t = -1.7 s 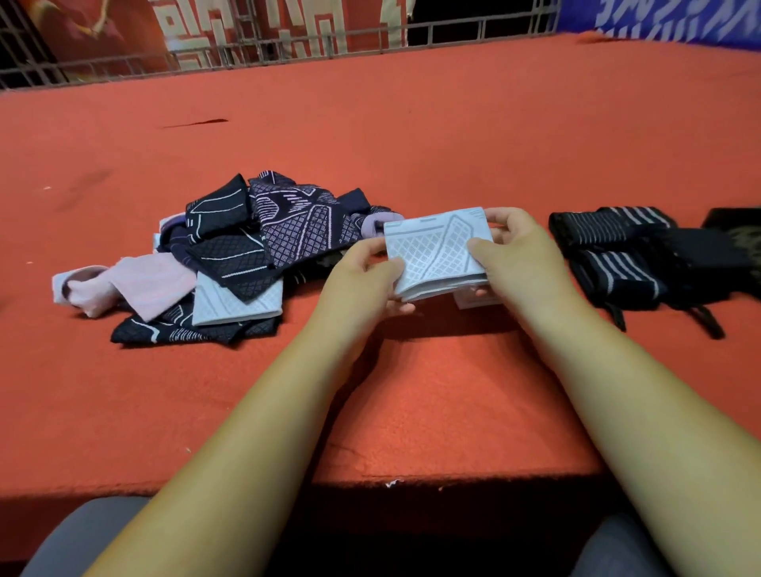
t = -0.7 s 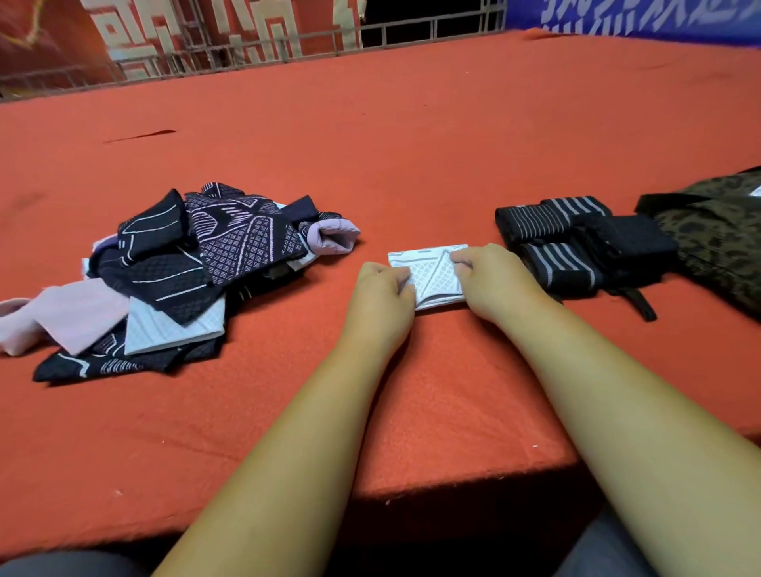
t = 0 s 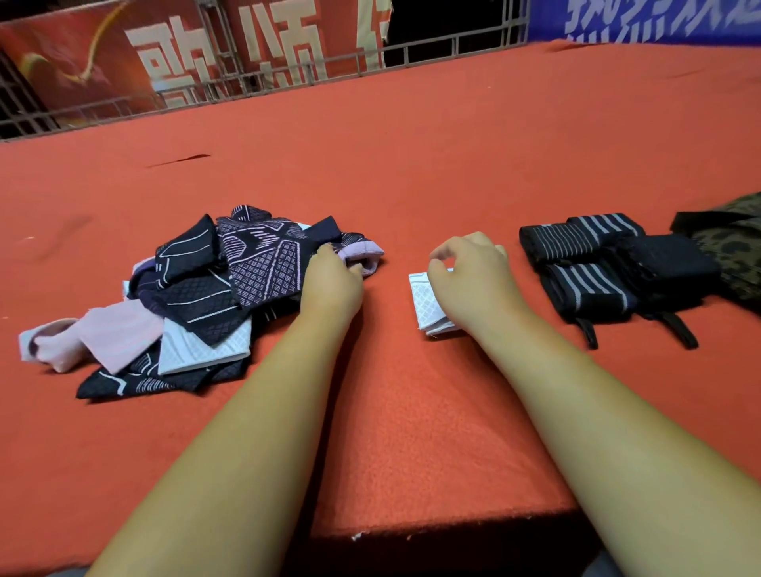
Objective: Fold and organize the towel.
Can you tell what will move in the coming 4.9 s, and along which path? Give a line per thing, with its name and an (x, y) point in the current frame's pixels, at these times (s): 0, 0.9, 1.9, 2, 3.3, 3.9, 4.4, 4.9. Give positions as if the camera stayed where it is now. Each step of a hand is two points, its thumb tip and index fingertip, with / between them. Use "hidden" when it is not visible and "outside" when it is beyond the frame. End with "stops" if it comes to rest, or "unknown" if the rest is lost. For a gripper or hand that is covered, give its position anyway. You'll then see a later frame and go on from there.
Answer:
black and purple patterned sleeve: (359, 255) (322, 331) (320, 325) (322, 326) (340, 330) (365, 349) (342, 330) (338, 334)
left hand: (347, 264)/(337, 257) (289, 314)/(288, 296) (258, 335)/(257, 318) (257, 333)/(258, 316) (271, 277)/(297, 281) (301, 307)/(324, 310) (306, 325)/(273, 261) (298, 317)/(293, 283)
right hand: (442, 261)/(429, 262) (332, 331)/(323, 318) (337, 320)/(340, 306) (350, 324)/(342, 308) (354, 260)/(350, 254) (379, 257)/(369, 276) (353, 299)/(342, 273) (346, 316)/(330, 267)

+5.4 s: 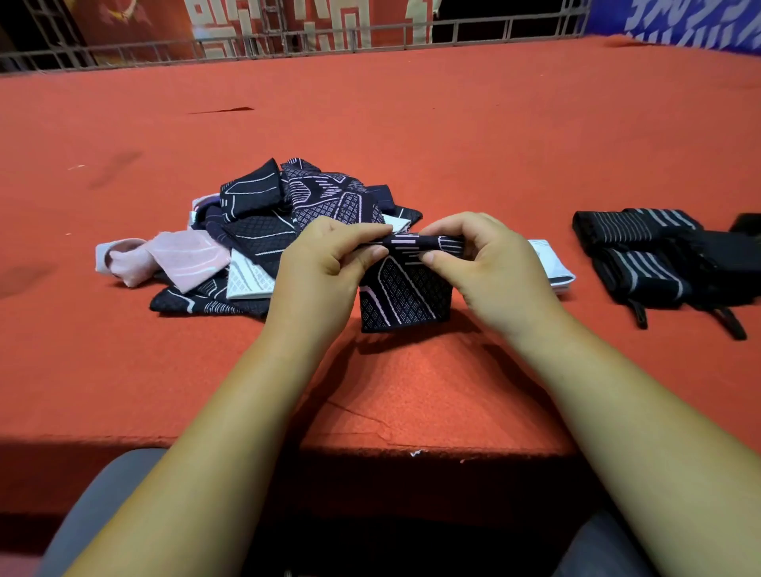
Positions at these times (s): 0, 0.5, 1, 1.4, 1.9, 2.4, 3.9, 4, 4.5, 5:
black and purple patterned sleeve: (407, 283) (407, 281) (403, 288) (411, 279) (405, 267) (408, 268) (508, 253) (507, 260) (507, 260) (530, 259)
left hand: (377, 254)/(386, 226) (372, 243)/(364, 248) (370, 231)/(376, 257) (391, 281)/(396, 270) (375, 278)/(384, 255) (357, 283)/(383, 256) (494, 259)/(487, 237) (490, 263)/(485, 245) (486, 260)/(482, 250) (407, 262)/(415, 252)
right hand: (425, 256)/(422, 235) (425, 245)/(430, 250) (423, 239)/(425, 242) (421, 248)/(433, 246) (428, 262)/(417, 258) (453, 259)/(426, 245) (553, 245)/(535, 230) (546, 254)/(531, 240) (546, 258)/(533, 247) (472, 250)/(439, 243)

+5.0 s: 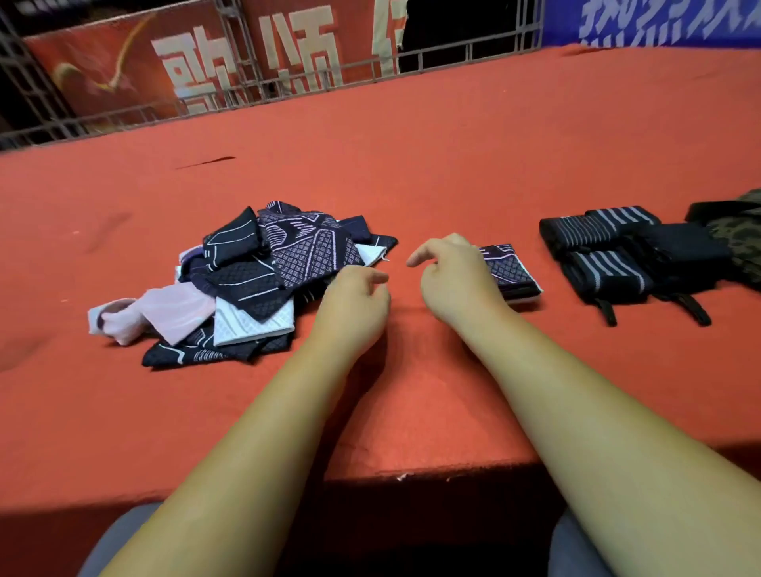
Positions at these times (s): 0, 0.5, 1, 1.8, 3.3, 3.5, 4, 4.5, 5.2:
black and purple patterned sleeve: (309, 247) (305, 240) (360, 256) (362, 302) (367, 311) (364, 312) (382, 280) (455, 239) (470, 270)
left hand: (379, 290)/(388, 279) (310, 286)/(304, 272) (320, 269)/(290, 223) (339, 289)/(335, 255) (336, 272)/(337, 286) (337, 274)/(333, 289) (360, 300)/(362, 296) (428, 264)/(422, 253) (464, 281)/(449, 258)
right hand: (439, 271)/(408, 268) (397, 282)/(374, 282) (377, 269)/(372, 262) (375, 272)/(365, 248) (391, 258)/(386, 269) (370, 277)/(370, 302) (399, 269)/(401, 255) (483, 222)/(490, 201) (507, 258)/(495, 227)

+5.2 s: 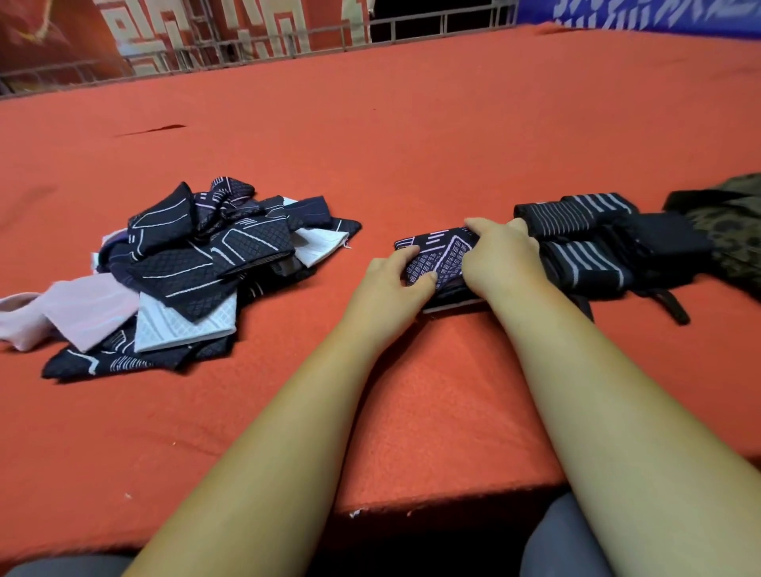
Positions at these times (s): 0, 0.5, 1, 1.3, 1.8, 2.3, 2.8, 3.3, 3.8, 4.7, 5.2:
black and purple patterned sleeve: (440, 262) (444, 261) (437, 259) (466, 254) stops
black sleeve with white lines: (251, 246) (251, 246) (251, 246) (251, 246) (247, 240) (294, 271) (321, 296) (321, 336) (322, 330) (330, 323) (341, 314)
left hand: (433, 275)/(417, 247) (429, 262)/(401, 231) (412, 257)/(403, 247) (322, 259)/(332, 261) (258, 294)/(248, 261) (246, 267)/(271, 249) (211, 248)/(275, 254) (282, 293)/(257, 256) (290, 302)/(287, 273) (283, 283)/(278, 291) (306, 285)/(321, 309)
right hand: (480, 249)/(468, 213) (493, 248)/(485, 220) (481, 237)/(485, 219) (373, 255)/(370, 245) (338, 284)/(330, 284) (325, 275)/(311, 242) (331, 257)/(326, 259) (327, 282)/(336, 243) (333, 293)/(325, 266) (335, 271)/(332, 263) (363, 260)/(363, 264)

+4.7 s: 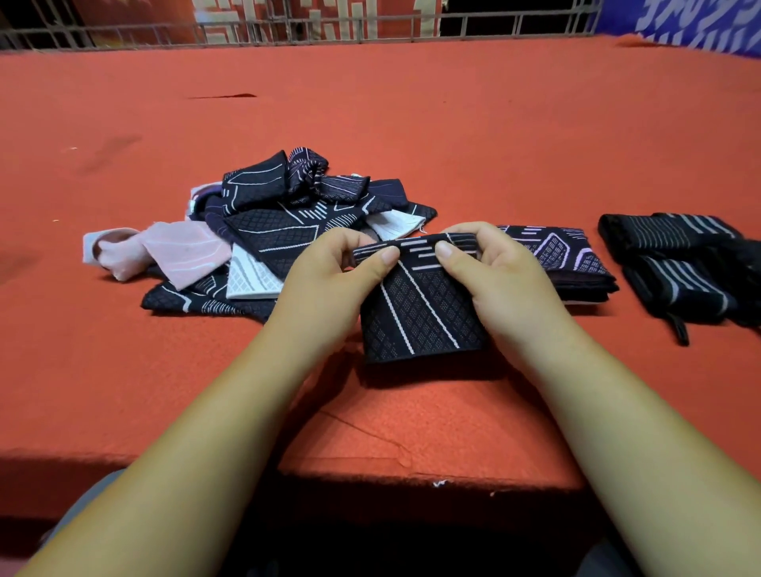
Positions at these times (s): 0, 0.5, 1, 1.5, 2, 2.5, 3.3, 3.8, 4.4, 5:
black sleeve with white lines: (422, 300) (429, 294) (419, 294) (402, 306) (407, 302) (409, 300) (477, 225) (549, 242) (540, 253) (551, 248)
left hand: (393, 252)/(382, 260) (412, 258)/(414, 284) (384, 257)/(391, 290) (397, 354)/(372, 277) (381, 333)/(388, 309) (393, 309)/(370, 294) (427, 246)/(443, 219) (502, 260)/(521, 238) (517, 264)/(525, 247) (410, 265)/(419, 250)
right hand: (440, 249)/(435, 241) (463, 243)/(458, 248) (432, 264)/(423, 274) (404, 333)/(425, 270) (410, 323)/(430, 265) (415, 311)/(431, 270) (522, 229)/(507, 192) (602, 256)/(581, 216) (600, 250)/(584, 213) (469, 239)/(442, 232)

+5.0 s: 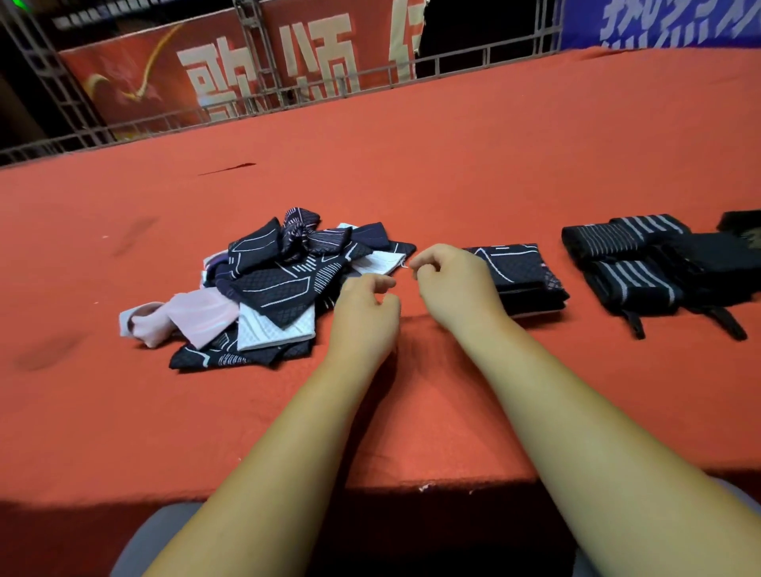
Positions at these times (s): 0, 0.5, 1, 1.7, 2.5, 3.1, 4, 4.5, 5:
black sleeve with white lines: (509, 265) (509, 265) (493, 270) (480, 271) (491, 267) stops
black sleeve with white lines: (285, 287) (285, 287) (285, 287) (285, 287) (282, 283) (369, 275) (379, 307) (375, 299) (372, 312)
left hand: (388, 300)/(396, 285) (349, 316)/(347, 296) (465, 308)/(484, 288) (453, 301)/(459, 276) (333, 307)/(331, 287) (336, 258)/(336, 239) (345, 289)/(339, 265) (340, 279)/(343, 273) (330, 277)/(338, 279)
right hand: (433, 271)/(410, 268) (409, 275)/(390, 271) (531, 262)/(525, 249) (510, 247)/(492, 238) (403, 283)/(380, 282) (368, 271)/(376, 308) (393, 279)/(386, 256) (399, 266)/(392, 262) (386, 270)/(386, 277)

